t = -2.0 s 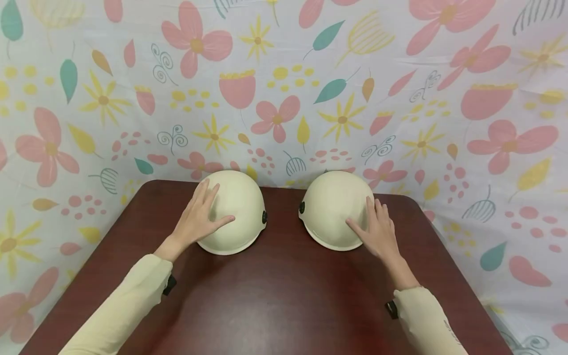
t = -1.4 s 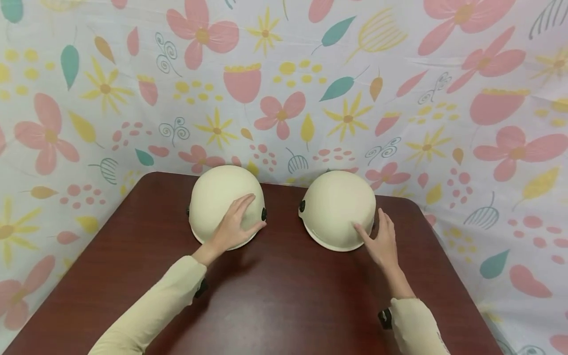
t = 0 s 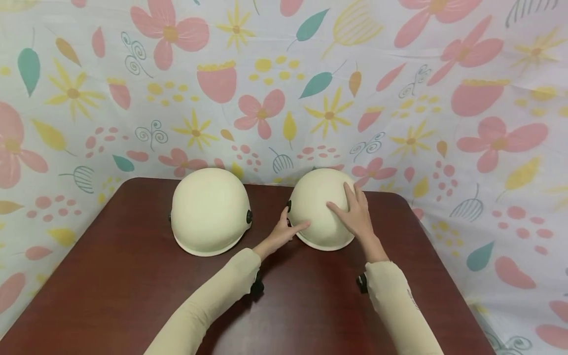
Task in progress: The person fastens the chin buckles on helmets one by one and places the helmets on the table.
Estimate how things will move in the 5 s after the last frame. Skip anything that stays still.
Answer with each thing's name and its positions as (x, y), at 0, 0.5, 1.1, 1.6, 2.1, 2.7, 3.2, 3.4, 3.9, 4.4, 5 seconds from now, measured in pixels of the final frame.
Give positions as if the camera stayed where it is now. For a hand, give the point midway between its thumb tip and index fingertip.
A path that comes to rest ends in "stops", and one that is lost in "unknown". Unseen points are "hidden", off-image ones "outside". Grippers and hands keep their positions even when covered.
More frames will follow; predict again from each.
cream helmet with chin strap: (325, 208) (323, 209) (314, 206) (307, 205) (301, 205) stops
left hand: (306, 213) (306, 211) (298, 203) (291, 196) (289, 191) (289, 190) (292, 188) (298, 189) (306, 198) (314, 208) (320, 216)
right hand: (347, 193) (346, 193) (344, 190) (343, 191) (341, 193) (336, 202) (334, 198) (335, 196) (331, 198) (333, 194) (330, 193)

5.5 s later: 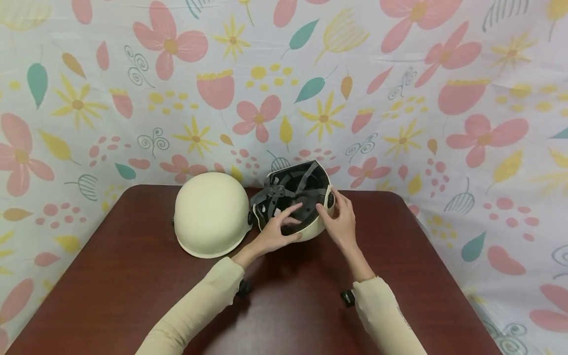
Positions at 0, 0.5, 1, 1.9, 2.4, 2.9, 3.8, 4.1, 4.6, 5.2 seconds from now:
cream helmet with chin strap: (295, 202) (293, 202) (298, 202) (308, 210) (315, 216) stops
left hand: (312, 219) (313, 235) (302, 230) (269, 199) (272, 205) (269, 205) (271, 203) stops
right hand: (334, 196) (334, 202) (339, 207) (353, 213) (362, 213) (353, 200) (284, 199) (279, 204) stops

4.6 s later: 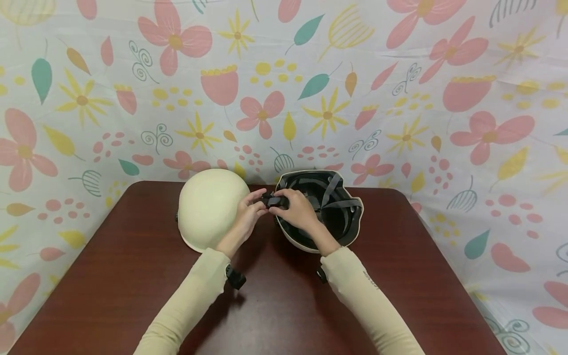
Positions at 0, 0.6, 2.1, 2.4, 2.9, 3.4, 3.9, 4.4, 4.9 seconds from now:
left hand: (274, 197) (272, 196) (279, 195) (282, 193) (286, 193) (292, 197) (293, 202) stops
right hand: (281, 202) (284, 202) (298, 190) (301, 190) (301, 187) (297, 189) (299, 195) stops

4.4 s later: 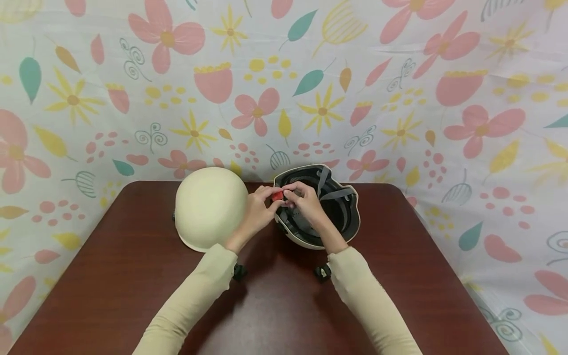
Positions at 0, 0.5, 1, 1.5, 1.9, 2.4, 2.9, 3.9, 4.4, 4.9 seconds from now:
cream helmet with chin strap: (315, 207) (316, 207) (315, 207) (315, 207) (315, 207) (315, 207) (313, 206) (293, 201) (295, 201) (299, 201)
left hand: (291, 195) (293, 199) (295, 203) (296, 212) (296, 214) (297, 219) (293, 219) (275, 197) (281, 197) (285, 196)
right hand: (292, 191) (294, 195) (303, 196) (309, 200) (318, 195) (353, 179) (360, 191) (338, 206) (340, 208) (335, 209)

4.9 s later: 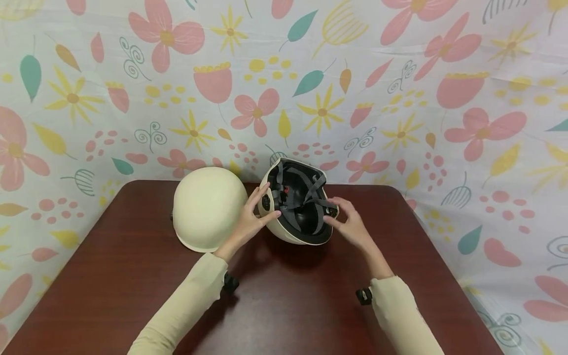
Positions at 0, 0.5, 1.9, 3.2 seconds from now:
cream helmet with chin strap: (297, 201) (300, 201) (283, 202) (280, 201)
left hand: (283, 197) (285, 196) (278, 193) (272, 185)
right hand: (333, 210) (319, 239) (301, 231) (303, 211)

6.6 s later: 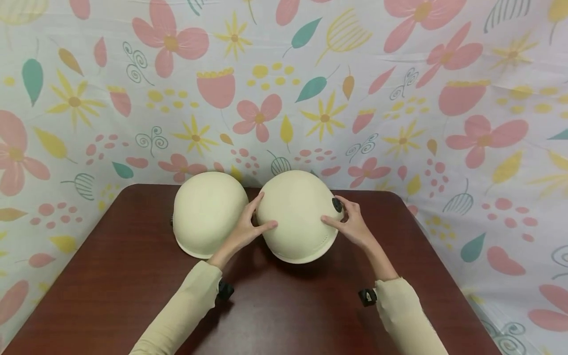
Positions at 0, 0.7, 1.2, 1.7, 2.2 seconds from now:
left hand: (278, 206) (292, 216) (294, 218) (293, 211) (285, 212)
right hand: (340, 206) (344, 219) (343, 218) (342, 207) (333, 198)

